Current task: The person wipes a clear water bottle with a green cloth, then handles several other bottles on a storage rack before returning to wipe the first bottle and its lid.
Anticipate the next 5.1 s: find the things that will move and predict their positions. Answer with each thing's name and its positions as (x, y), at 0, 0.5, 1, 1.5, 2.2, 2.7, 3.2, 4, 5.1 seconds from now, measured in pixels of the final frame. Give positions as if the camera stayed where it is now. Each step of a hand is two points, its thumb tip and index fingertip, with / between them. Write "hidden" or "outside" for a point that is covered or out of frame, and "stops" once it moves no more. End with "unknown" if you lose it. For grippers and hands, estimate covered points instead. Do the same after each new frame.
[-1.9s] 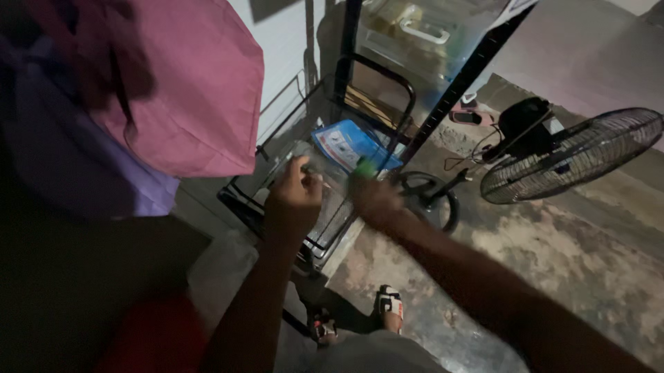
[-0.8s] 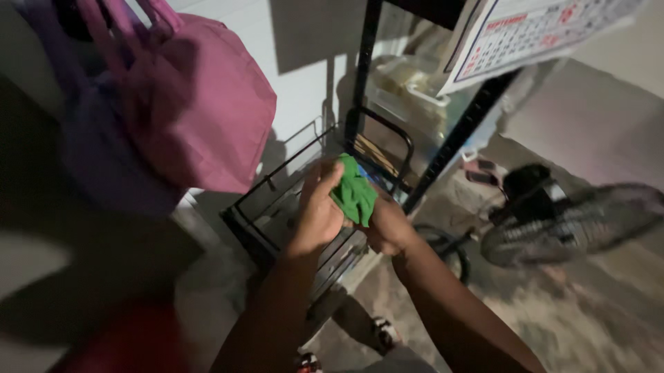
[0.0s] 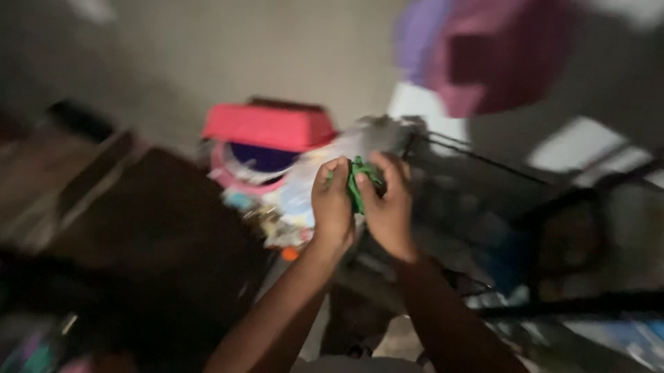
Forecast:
green cloth: (360, 183) (201, 292) (181, 267) (253, 207) (341, 174) stops
pink flask with steel lid and pink strap: hidden outside outside outside outside outside outside (209, 287) (457, 129)
pink bottle with pink lid: hidden outside outside outside outside outside (111, 368) (243, 262) (469, 146)
left hand: (341, 163)/(349, 165) (146, 258)/(180, 261) (163, 269)/(159, 268) (222, 196)/(217, 197) (252, 206)/(238, 195) outside outside (224, 296)/(178, 277) (460, 136)/(463, 122)
right hand: (364, 178)/(371, 165) (186, 256)/(184, 246) (184, 240)/(173, 247) (265, 191)/(266, 189) (272, 192)/(267, 182) outside/(79, 349) outside/(85, 350) (252, 269)/(226, 238) (460, 159)/(469, 135)

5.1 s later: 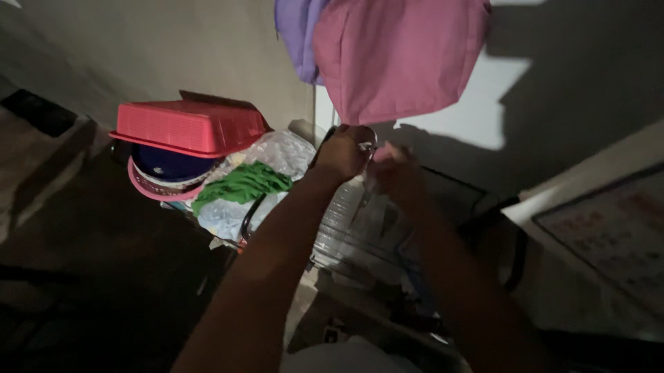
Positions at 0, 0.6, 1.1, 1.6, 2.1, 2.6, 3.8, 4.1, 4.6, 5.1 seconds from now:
pink flask with steel lid and pink strap: (365, 143) (354, 139) (328, 162) stops
pink bottle with pink lid: (386, 159) (370, 151) (381, 166) stops
clear bottle with mint loop lid and purple button: outside outside outside outside outside outside (63, 280) (63, 279) (80, 284) (75, 299)
left hand: (367, 151)/(371, 136) (356, 168)/(358, 135) (205, 235)/(183, 196) outside outside outside (114, 295)/(65, 259) (109, 296)/(55, 258) (134, 295)/(86, 258) (129, 305)/(71, 276)
right hand: (376, 173)/(389, 146) (354, 163)/(369, 130) (225, 199)/(216, 170) outside outside outside (95, 273)/(76, 238) (102, 273)/(81, 238) (117, 283)/(82, 249) (254, 184)/(268, 169)

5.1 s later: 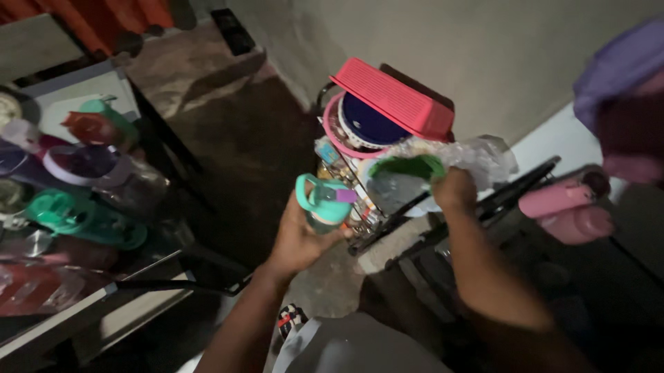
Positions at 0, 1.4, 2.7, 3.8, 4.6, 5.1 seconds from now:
green cloth: (412, 167) (356, 183) (356, 182) (375, 214) (391, 183) (358, 222)
clear bottle with mint loop lid and purple button: (326, 204) (339, 188) (340, 192) (346, 191) (338, 197) (322, 191)
left hand: (350, 230)/(319, 182) (365, 222)/(344, 163) (362, 229)/(354, 179) (353, 227)/(328, 170) (358, 233)/(333, 173) (352, 227)/(309, 168)
right hand: (432, 177)/(450, 170) (361, 196)/(357, 179) (328, 183)/(344, 162) (383, 190)/(378, 161) (430, 177)/(383, 160) (371, 194)/(368, 191)

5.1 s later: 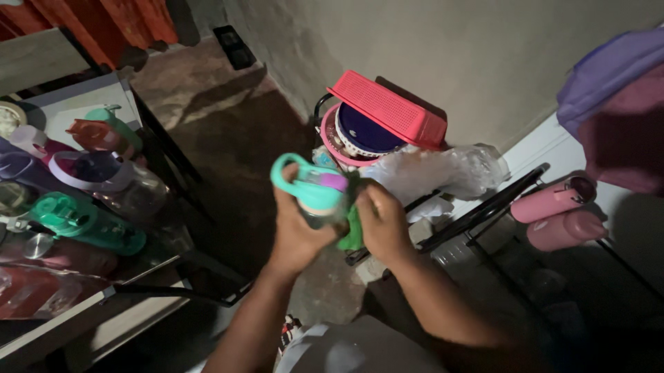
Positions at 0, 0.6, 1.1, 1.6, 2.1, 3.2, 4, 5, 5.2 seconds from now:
green cloth: (353, 225) (411, 173) (426, 181) stops
clear bottle with mint loop lid and purple button: (317, 194) (287, 197) (402, 204) outside (617, 251) hidden hidden hidden hidden
translucent green bottle: (86, 223) (86, 223) (86, 223) (86, 223) (86, 223) (86, 223) (65, 210) (245, 190) (378, 175)
pink flask with plain steel cap: (65, 252) (65, 252) hidden hidden hidden hidden (44, 234) (206, 203) (335, 174)
left hand: (346, 228)/(304, 171) (320, 221)/(282, 174) (404, 230)/(398, 174) (479, 274)/(502, 227) (503, 292)/(527, 245) (301, 212)/(288, 178) (96, 239)/(41, 226) (233, 217)/(206, 192) (341, 197)/(326, 164)
right hand: (365, 196)/(362, 195) (397, 185)/(406, 160) (386, 230)/(405, 178) (622, 270)/outside (579, 255)/(622, 256) (311, 201)/(308, 170) (87, 236)/(90, 187) (250, 212)/(260, 168) (358, 200)/(382, 160)

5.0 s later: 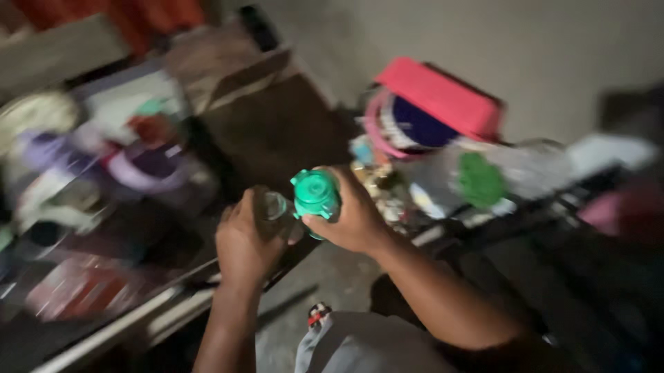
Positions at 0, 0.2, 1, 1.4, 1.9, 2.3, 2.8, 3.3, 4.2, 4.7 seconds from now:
translucent green bottle: (315, 197) (445, 184) (655, 231) (643, 233) (634, 229) outside (642, 240) stops
pink flask with plain steel cap: (273, 209) (383, 181) (586, 203) (606, 206) (607, 203) (605, 202) (598, 221) stops
smoky bottle with beige lid: (83, 197) hidden hidden hidden hidden hidden hidden (58, 194) (137, 189) (387, 192)
clear jug with purple lid and lilac handle: (156, 170) (156, 170) (156, 170) (156, 170) (156, 170) (156, 170) (156, 170) (139, 164) (197, 163) (452, 200)
left hand: (290, 220)/(265, 194) (407, 201)/(392, 166) (613, 219)/(637, 190) (623, 218)/(655, 181) (630, 216)/(651, 184) (624, 226)/(648, 180) (399, 205)/(398, 173) (130, 206)/(64, 188) (173, 197)/(103, 161) (391, 219)/(358, 144)
right hand: (309, 215)/(320, 170) (428, 206)/(457, 163) (661, 233)/outside (647, 239)/outside (651, 243)/outside outside (403, 202)/(405, 183) (174, 194)/(175, 137) (211, 187)/(213, 135) (422, 219)/(474, 166)

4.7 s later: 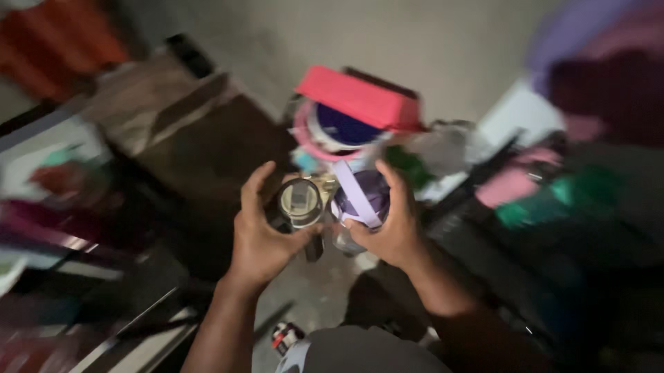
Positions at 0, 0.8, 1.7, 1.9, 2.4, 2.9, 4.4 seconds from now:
smoky bottle with beige lid: (301, 203) outside (626, 211) (626, 207) (622, 219) stops
clear jug with purple lid and lilac handle: (361, 199) outside outside stops
translucent coral square bottle: (22, 355) (22, 355) (22, 355) (22, 355) (22, 355) (22, 355) (406, 240)
pink and blue tumbler with black top: (2, 304) (2, 304) (2, 304) (2, 304) (2, 304) (2, 304) (468, 253)
left hand: (318, 226)/(269, 163) outside (648, 227)/outside (642, 224)/outside (478, 227)/(492, 197) (129, 325)/(115, 322) (421, 268)/(401, 216)
right hand: (352, 220)/(382, 163) outside (654, 253)/outside (629, 270)/(648, 268) (478, 224)/(485, 209) (167, 300)/(158, 283) (452, 267)/(479, 227)

